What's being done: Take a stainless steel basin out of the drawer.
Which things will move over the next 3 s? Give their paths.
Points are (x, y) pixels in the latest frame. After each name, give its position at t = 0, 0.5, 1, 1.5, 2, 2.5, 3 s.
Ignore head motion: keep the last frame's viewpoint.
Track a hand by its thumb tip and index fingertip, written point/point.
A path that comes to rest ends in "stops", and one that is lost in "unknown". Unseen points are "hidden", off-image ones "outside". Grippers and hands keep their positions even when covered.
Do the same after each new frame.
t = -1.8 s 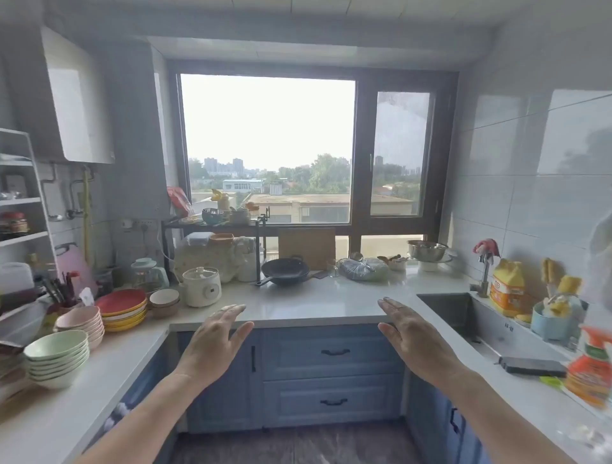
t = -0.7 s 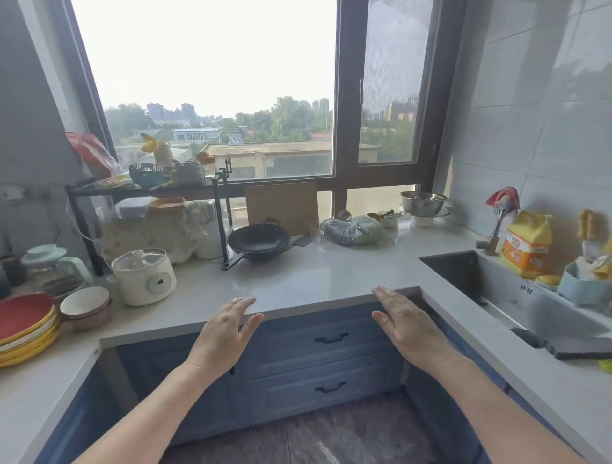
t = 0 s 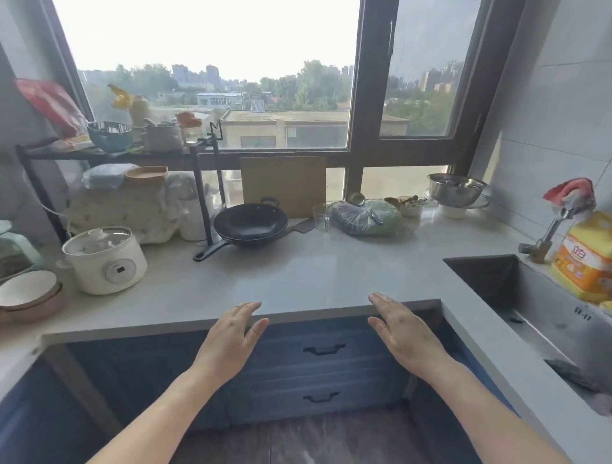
left hand: (265, 317)/(258, 297) (272, 319)/(266, 302) (291, 345)/(287, 328) (324, 356)/(319, 340) (323, 355)/(324, 346) (323, 358)/(323, 352) (310, 354)/(306, 342)
right hand: (371, 317)/(371, 291) (342, 320)/(343, 301) (323, 350)/(328, 337) (324, 369)/(324, 361) (324, 361)/(325, 346) (322, 362)/(326, 349) (317, 368)/(326, 357)

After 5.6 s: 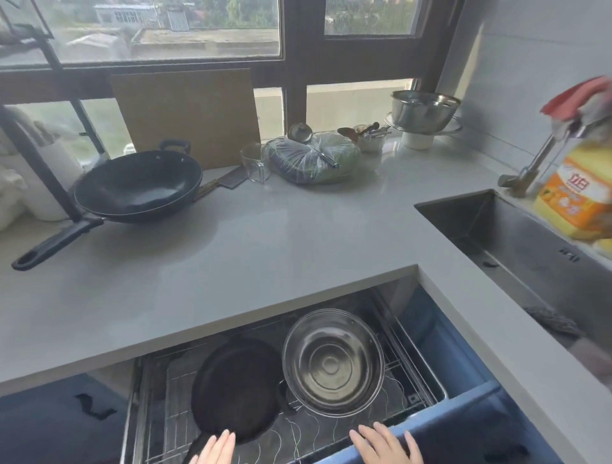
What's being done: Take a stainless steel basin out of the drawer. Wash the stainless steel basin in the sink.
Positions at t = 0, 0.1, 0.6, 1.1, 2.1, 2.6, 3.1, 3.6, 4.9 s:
stainless steel basin with black handles: (333, 363) (333, 363) (333, 363) (333, 363) (337, 368) (335, 366) (338, 364) (369, 341) (511, 178)
left hand: (247, 430)/(247, 409) (259, 434)/(258, 435) (278, 377)/(264, 359) (295, 372)/(279, 360) (309, 389)/(280, 357) (294, 375)/(280, 346) (281, 381)/(273, 338) (299, 344)/(284, 295) (421, 163)/(439, 122)
right hand: (358, 447)/(345, 451) outside/(348, 440) (375, 352)/(385, 330) (373, 341)/(380, 324) (360, 346)/(357, 317) (369, 348)/(358, 315) (389, 352)/(368, 312) (435, 346)/(414, 292) (592, 194)/(590, 135)

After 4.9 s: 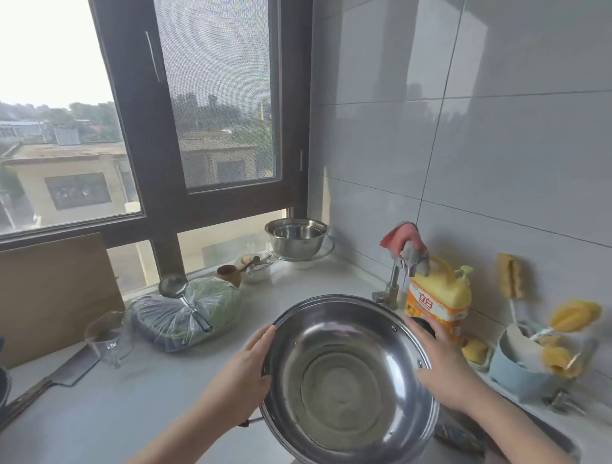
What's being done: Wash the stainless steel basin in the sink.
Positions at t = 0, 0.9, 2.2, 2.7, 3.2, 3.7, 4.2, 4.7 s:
stainless steel basin with black handles: (348, 381) (375, 321) (403, 353) (396, 373) (386, 398) (383, 395) (384, 395) (384, 390)
left hand: (264, 371)/(275, 318) (314, 306)/(324, 274) (356, 326)/(368, 304) (358, 343)/(371, 326) (355, 370)/(369, 351) (353, 370)/(368, 351) (379, 331)/(382, 315) (384, 313)/(390, 295)
right hand: (422, 370)/(402, 311) (439, 331)/(430, 287) (459, 372)/(461, 337) (444, 396)/(453, 366) (429, 425)/(439, 396) (422, 423)/(434, 396) (412, 439)/(425, 409) (414, 418)/(434, 394)

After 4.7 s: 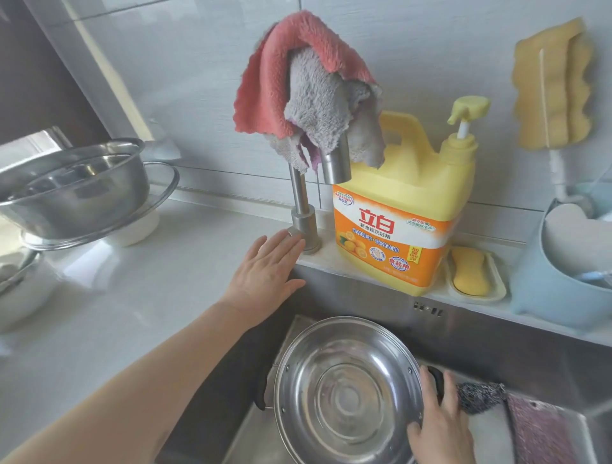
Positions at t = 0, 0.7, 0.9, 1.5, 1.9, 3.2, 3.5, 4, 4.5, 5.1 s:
stainless steel basin with black handles: (348, 393) (348, 400) (347, 401) (347, 401) (348, 403) (348, 402) (348, 403) (350, 403) stops
left hand: (305, 276)/(303, 235) (290, 265)/(298, 242) (285, 263)/(298, 240) (291, 265)/(305, 237) (298, 273)/(306, 239) (276, 292)/(259, 258) (289, 282)/(277, 251) (294, 384)/(281, 340) (294, 397)/(283, 346) (294, 391)/(289, 340)
right hand: (410, 425)/(424, 364) (419, 422)/(426, 366) (420, 422)/(426, 366) (419, 424)/(426, 368) (420, 423)/(427, 367) (416, 423)/(426, 368) (417, 424)/(426, 368) (420, 423)/(424, 367) (417, 417)/(423, 358) (423, 418)/(428, 360)

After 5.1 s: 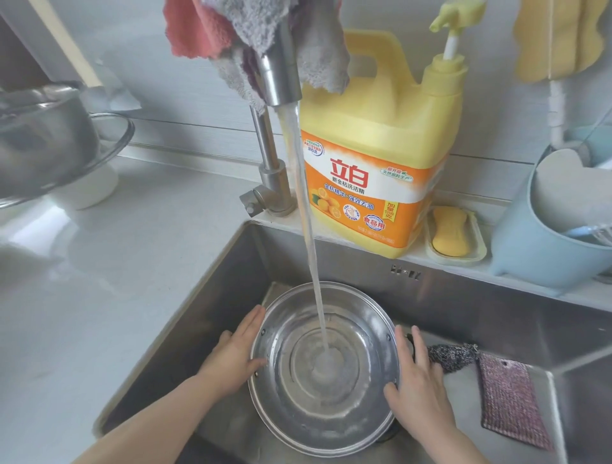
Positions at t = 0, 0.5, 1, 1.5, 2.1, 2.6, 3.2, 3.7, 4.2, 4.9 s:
stainless steel basin with black handles: (325, 368) (324, 371) (324, 378) (314, 358) (351, 361) (356, 376) (330, 338) (310, 351) (343, 389) (378, 347)
left hand: (266, 356)/(261, 306) (259, 352)/(267, 306) (242, 353)/(262, 301) (224, 322)/(243, 265) (252, 359)/(251, 294) (253, 365)/(258, 298) (219, 347)/(222, 272) (183, 343)/(201, 266) (214, 375)/(224, 295) (244, 351)/(246, 272)
right hand: (395, 379)/(403, 323) (395, 388)/(403, 330) (404, 397)/(414, 332) (401, 397)/(414, 319) (464, 380)/(456, 288) (474, 388)/(471, 289) (453, 367)/(459, 276) (426, 391)/(444, 300) (466, 421)/(474, 321) (502, 376)/(524, 278)

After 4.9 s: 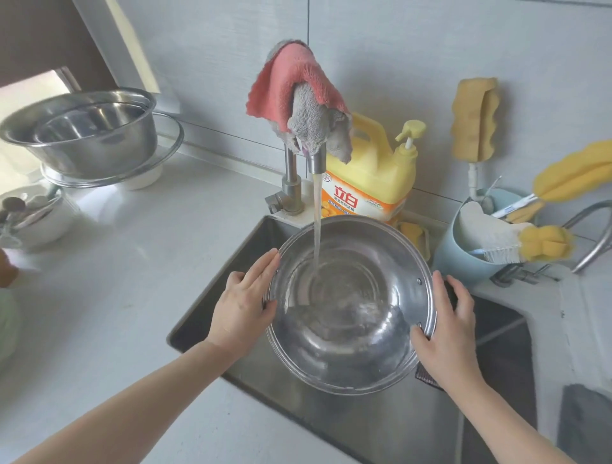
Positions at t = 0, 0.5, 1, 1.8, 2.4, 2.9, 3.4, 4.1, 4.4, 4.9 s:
stainless steel basin with black handles: (349, 304) (358, 273) (325, 261) (298, 266) (281, 274) (309, 272) (340, 260) (316, 269) (329, 278) (325, 312)
left hand: (269, 300)/(278, 253) (273, 271)/(279, 243) (244, 266)/(244, 241) (225, 275)/(214, 247) (208, 283)/(193, 255) (230, 277)/(219, 245) (258, 259)/(255, 228) (239, 271)/(232, 240) (256, 278)/(252, 246) (267, 309)/(268, 266)
right hand: (418, 328)/(435, 274) (413, 297)/(451, 262) (381, 278)/(413, 245) (360, 280)/(386, 246) (351, 288)/(372, 248) (374, 284)/(401, 252) (398, 277)/(433, 249) (379, 284)/(405, 252) (387, 293)/(413, 260) (376, 335)/(391, 287)

